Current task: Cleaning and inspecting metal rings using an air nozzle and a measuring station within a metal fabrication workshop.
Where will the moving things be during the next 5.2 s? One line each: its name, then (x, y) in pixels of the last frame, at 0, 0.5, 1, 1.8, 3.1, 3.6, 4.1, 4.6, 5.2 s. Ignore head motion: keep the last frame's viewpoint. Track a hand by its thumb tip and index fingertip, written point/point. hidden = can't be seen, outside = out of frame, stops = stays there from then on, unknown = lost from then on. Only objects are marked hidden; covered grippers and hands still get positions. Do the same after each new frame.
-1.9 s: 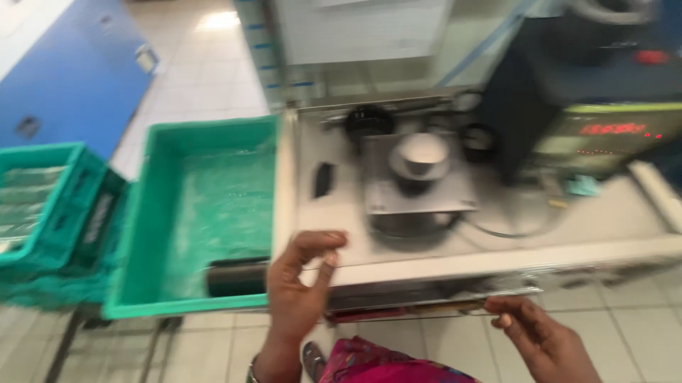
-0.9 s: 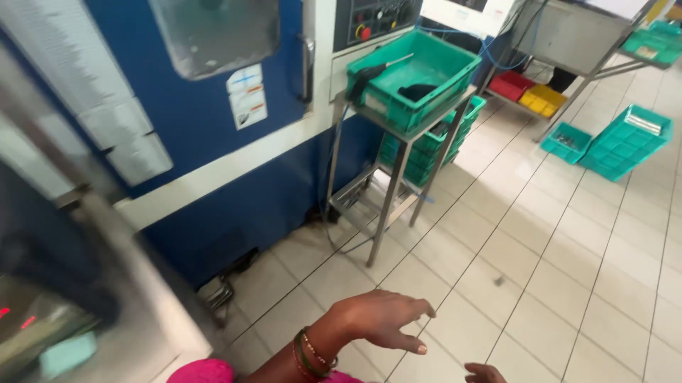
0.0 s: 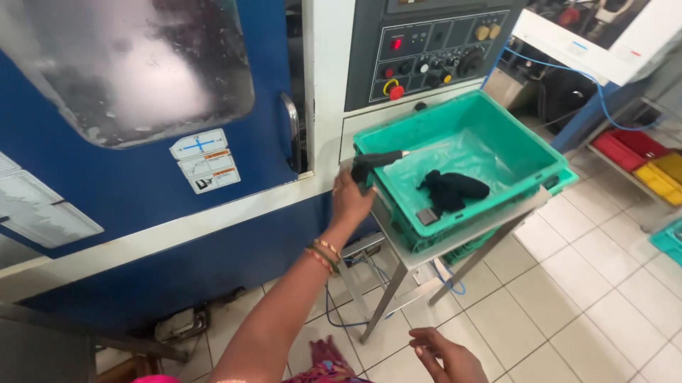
black air gun with long nozzle: (373, 162) (365, 125) (233, 152) (296, 97) (74, 162) (29, 157) (30, 164) (113, 175) (131, 115)
black metal ring: (427, 217) (427, 217) (426, 200) (419, 174) (426, 186) (367, 171) (299, 154) (222, 134) (186, 95)
blue sliding machine door with window: (128, 112) (128, 112) (128, 112) (124, 73) (3, 132) outside outside outside outside
left hand: (375, 187)/(353, 167) (364, 153)/(351, 146) (254, 183)/(250, 181) (311, 124)/(307, 124) (98, 172)/(60, 167) (54, 164)/(26, 163) (72, 172)/(42, 174) (146, 222)/(146, 214) (170, 161)/(161, 169)
right hand: (418, 348)/(412, 330) (430, 206)/(429, 199) (438, 186)/(434, 204) (423, 158)/(430, 173) (424, 197)/(427, 168) unknown

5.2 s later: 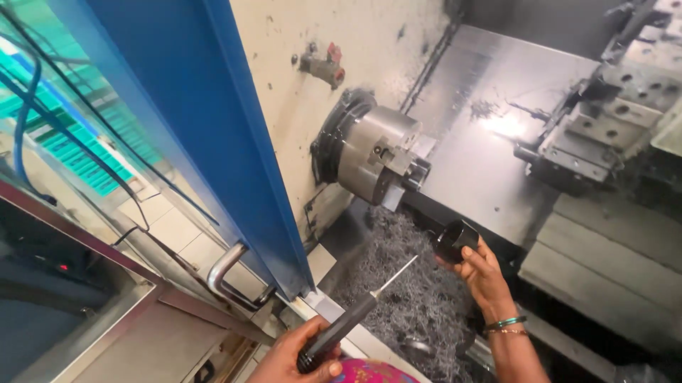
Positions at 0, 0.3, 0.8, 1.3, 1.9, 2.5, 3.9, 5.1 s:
black air gun with long nozzle: (341, 328) (372, 247) (406, 224) (353, 292) (410, 236) (407, 231) (328, 300) (330, 309)
black metal ring: (455, 240) (443, 239) (422, 260) (443, 253) (428, 255) (424, 254) (465, 170) (466, 130)
left hand: (343, 362)/(335, 344) (388, 278)/(375, 271) (420, 256)/(403, 249) (354, 320)/(345, 316) (414, 268)/(410, 265) (408, 264)/(407, 262) (335, 325)/(333, 321) (336, 336)/(339, 316)
right hand: (462, 248)/(455, 228) (441, 254)/(448, 217) (413, 284)/(424, 238) (434, 270)/(445, 233) (408, 280)/(435, 238) (406, 279)/(434, 237) (490, 162)/(458, 163) (496, 128)/(453, 128)

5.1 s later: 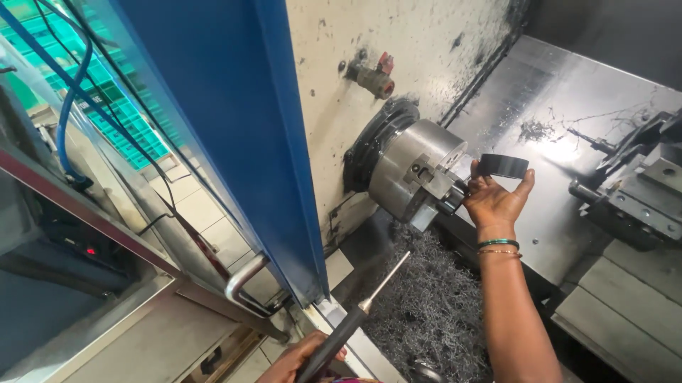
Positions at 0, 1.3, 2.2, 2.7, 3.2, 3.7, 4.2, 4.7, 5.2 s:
black air gun with long nozzle: (334, 343) (432, 308) (423, 255) (430, 262) (429, 255) (438, 240) (446, 214) (404, 278) (272, 334)
black metal ring: (503, 166) (520, 308) (499, 294) (509, 300) (521, 308) (519, 307) (514, 306) (497, 286) (486, 255)
black metal ring: (454, 196) (483, 337) (474, 320) (484, 327) (496, 328) (493, 326) (489, 324) (482, 305) (478, 275)
left hand: (336, 374)/(342, 351) (432, 322)/(412, 317) (425, 292)/(403, 265) (426, 302)/(411, 279) (425, 288)/(413, 268) (445, 280)/(422, 251) (459, 242)/(433, 221) (380, 282)/(392, 302) (291, 337)/(279, 319)
right hand: (537, 169)/(489, 161) (558, 317)/(503, 297) (535, 299)/(487, 281) (545, 307)/(494, 288) (560, 314)/(509, 294) (558, 314)/(507, 295) (551, 308)/(502, 290) (529, 285)/(491, 273) (507, 259)/(482, 250)

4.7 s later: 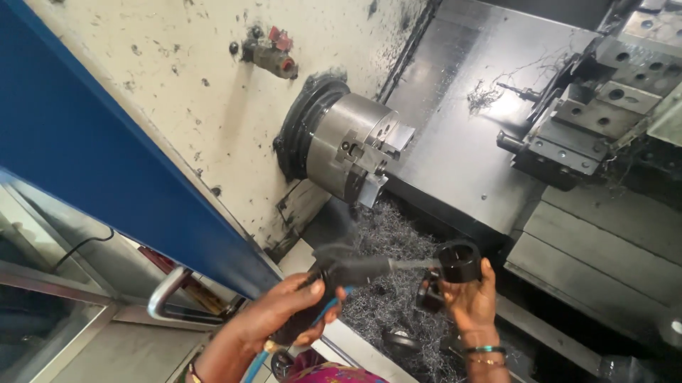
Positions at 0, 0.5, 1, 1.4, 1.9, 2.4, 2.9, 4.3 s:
black air gun with long nozzle: (350, 273) (210, 353) (176, 340) (173, 338) (170, 330) (174, 331) (170, 328) (177, 328)
black metal ring: (459, 262) (440, 231) (402, 187) (397, 181) stops
black metal ring: (430, 293) (429, 265) (410, 227) (413, 224) (416, 233) (419, 239) (420, 238) hidden
left hand: (321, 283)/(340, 299) (231, 353)/(218, 335) (201, 322)/(186, 309) (205, 322)/(187, 315) (205, 314)/(188, 304) (197, 321)/(186, 303) (194, 317)/(184, 300) (201, 321)/(193, 299)
right hand: (489, 258)/(454, 248) (465, 235)/(442, 226) (417, 196)/(415, 182) (409, 189)/(414, 181) (407, 189)/(421, 182) stops

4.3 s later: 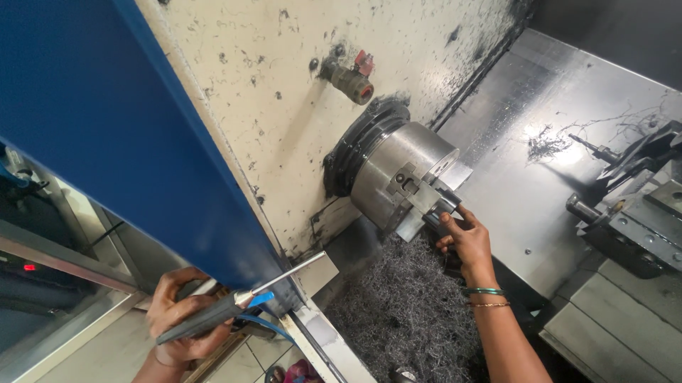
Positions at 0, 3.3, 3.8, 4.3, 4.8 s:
black air gun with long nozzle: (202, 319) (299, 260) outside outside outside
black metal ring: (441, 210) (435, 259) hidden hidden hidden
blue sliding machine door with window: (112, 138) (233, 97) (366, 200) (495, 377) outside
left hand: (225, 316)/(222, 293) (309, 286)/(303, 257) outside outside outside
right hand: (440, 215)/(455, 207) outside unknown

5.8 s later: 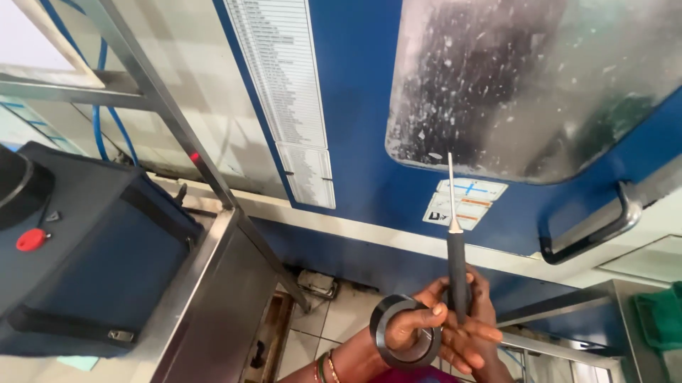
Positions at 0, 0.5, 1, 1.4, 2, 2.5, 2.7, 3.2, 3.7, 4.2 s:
black air gun with long nozzle: (457, 274) (534, 372) outside outside outside outside outside outside outside outside
black metal ring: (405, 331) (405, 289) (414, 336) (412, 346) (402, 351) (398, 308) (402, 304) (407, 315) (420, 313) (406, 321)
left hand: (439, 304)/(468, 277) (421, 272)/(413, 250) (445, 308)/(447, 298) (444, 318)/(444, 308) (438, 338)/(442, 319) (401, 302)/(405, 291) (411, 303)/(406, 291) (419, 308)/(417, 289) (436, 314)/(434, 292) (417, 318)/(418, 295)
right hand: (462, 285)/(464, 261) outside outside outside outside outside outside outside outside outside

